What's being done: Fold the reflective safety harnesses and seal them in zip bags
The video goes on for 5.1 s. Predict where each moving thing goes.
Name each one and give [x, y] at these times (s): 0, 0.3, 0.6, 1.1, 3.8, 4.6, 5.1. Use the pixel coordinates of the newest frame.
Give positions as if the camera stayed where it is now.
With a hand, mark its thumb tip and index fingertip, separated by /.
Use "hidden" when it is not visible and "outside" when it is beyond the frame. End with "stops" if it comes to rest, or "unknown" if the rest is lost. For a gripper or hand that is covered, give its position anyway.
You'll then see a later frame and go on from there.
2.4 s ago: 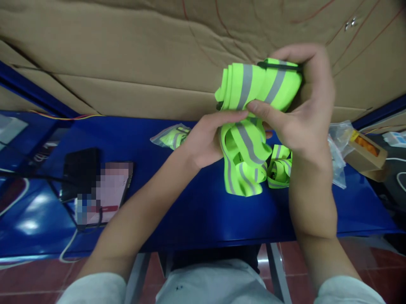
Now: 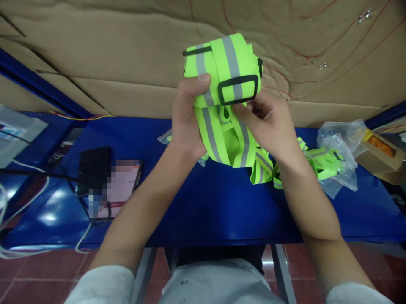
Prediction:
neon reflective safety harness: [223, 89] [225, 91] [230, 94] [239, 106] [248, 90] [204, 142] [203, 146]
zip bag with folded harness: [329, 160] [329, 160] [329, 160] [329, 160] [329, 160] [329, 161] [319, 147]
left hand: [210, 77]/[239, 57] [217, 82]/[241, 69] [215, 79]/[244, 72] [241, 120]/[254, 94] [261, 118]/[259, 97] [210, 149]/[209, 135] [209, 152]/[209, 139]
right hand: [231, 103]/[244, 117] [231, 114]/[254, 131] [223, 129]/[248, 145] [279, 90]/[264, 86] [250, 104]/[262, 77] [347, 158]/[352, 160] unknown

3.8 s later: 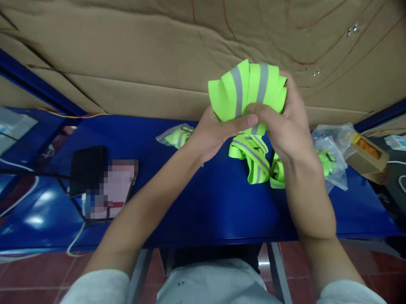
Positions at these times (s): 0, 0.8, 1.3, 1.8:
neon reflective safety harness: [247, 93] [203, 143] [203, 147] [209, 153]
zip bag with folded harness: [328, 159] [322, 161] [312, 148] [301, 132]
left hand: [260, 119]/[258, 100] [209, 149]/[208, 136] [209, 152]/[208, 140] [216, 159]/[215, 149]
right hand: [249, 106]/[261, 81] [338, 159]/[343, 160] unknown

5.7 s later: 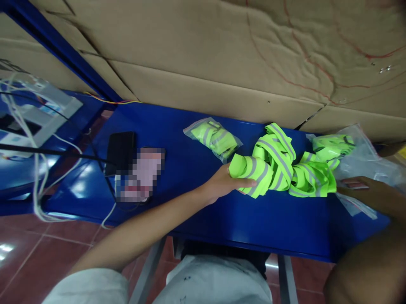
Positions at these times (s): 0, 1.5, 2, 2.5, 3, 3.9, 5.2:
neon reflective safety harness: [252, 176] [247, 167] [245, 162] [250, 173] [258, 208] [264, 193] [256, 174]
clear plastic zip bag: hidden [309, 169] [303, 152] [290, 154] [267, 158] [290, 146] [272, 139]
left hand: [261, 184]/[257, 170] [252, 172]/[253, 168] [250, 169]/[252, 168] [259, 180]/[254, 170] [264, 219]/[270, 188] [265, 203]/[257, 173] [260, 184]/[243, 167]
right hand: [335, 186]/[342, 184] [322, 149]/[316, 145] [321, 152]/[324, 150] [283, 167]/[290, 155] [266, 190]/[262, 185] [277, 184]/[272, 176] [268, 185]/[275, 177]

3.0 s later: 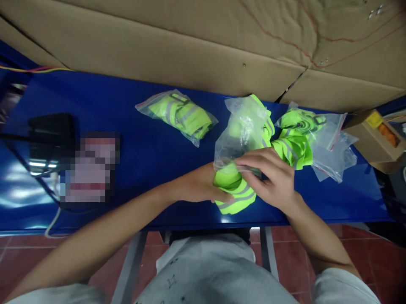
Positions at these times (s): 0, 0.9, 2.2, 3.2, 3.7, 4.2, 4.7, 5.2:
neon reflective safety harness: [233, 190] [240, 174] [231, 155] [224, 149] [229, 153] [225, 149] [227, 158] [223, 145]
clear plastic zip bag: [241, 133] [266, 117] [247, 111] [245, 116] [258, 112] [248, 111] [239, 118] [230, 100]
left hand: [239, 201]/[247, 168] [241, 184]/[233, 153] [235, 165]/[216, 147] [227, 158]/[219, 139] [217, 162]/[227, 145] [220, 160]/[218, 141] [232, 163]/[221, 143] [224, 148]/[211, 127]
right hand: [241, 170]/[236, 166] [253, 163]/[246, 154] [245, 165]/[252, 155] [233, 161]/[240, 153] [234, 169]/[235, 172] [233, 166]/[237, 168] [232, 161]/[234, 160] [240, 158]/[244, 144]

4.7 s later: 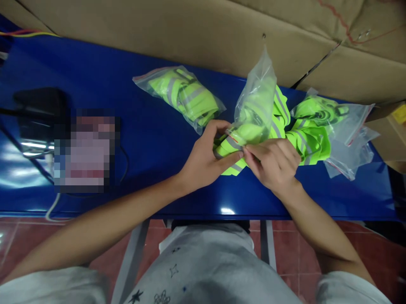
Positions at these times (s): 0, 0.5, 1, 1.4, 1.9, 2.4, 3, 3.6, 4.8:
neon reflective safety harness: [238, 148] [235, 132] [239, 137] [241, 138] [234, 133] [235, 134] [244, 137] [239, 136] [250, 134]
clear plastic zip bag: [256, 101] [249, 77] [249, 78] [268, 90] [265, 91] [259, 94] [254, 83] [219, 88] [222, 106]
left hand: [243, 153]/[232, 131] [237, 135]/[222, 111] [237, 146]/[230, 116] [239, 141]/[232, 123] [231, 131]/[223, 122] [237, 138]/[215, 126] [247, 145]/[220, 134] [231, 130]/[232, 118] [241, 137]/[245, 120]
right hand: [243, 152]/[246, 150] [253, 148]/[259, 132] [255, 145]/[264, 134] [267, 135]/[275, 140] [256, 145]/[263, 145] [247, 148]/[261, 141] [254, 139]/[268, 141] [244, 139]/[253, 127] [243, 150]/[257, 125]

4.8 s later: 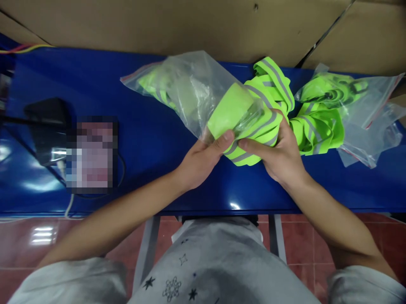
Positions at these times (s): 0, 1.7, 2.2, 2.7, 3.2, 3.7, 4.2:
neon reflective safety harness: [244, 125] [232, 129] [228, 122] [225, 130] [201, 112] [219, 119] [229, 121]
clear plastic zip bag: [209, 97] [210, 107] [198, 98] [207, 109] [184, 87] [201, 94] [211, 92]
left hand: [232, 130]/[238, 110] [246, 148]/[246, 121] [240, 154]/[252, 135] [245, 146]/[241, 133] [220, 121]/[222, 114] [224, 124]/[241, 124] [225, 130]/[222, 122]
right hand: [237, 144]/[252, 115] [237, 152]/[251, 118] [237, 151]/[240, 116] [231, 158]/[248, 103] [232, 159]/[229, 131] [236, 155]/[241, 119] [244, 143]/[229, 134]

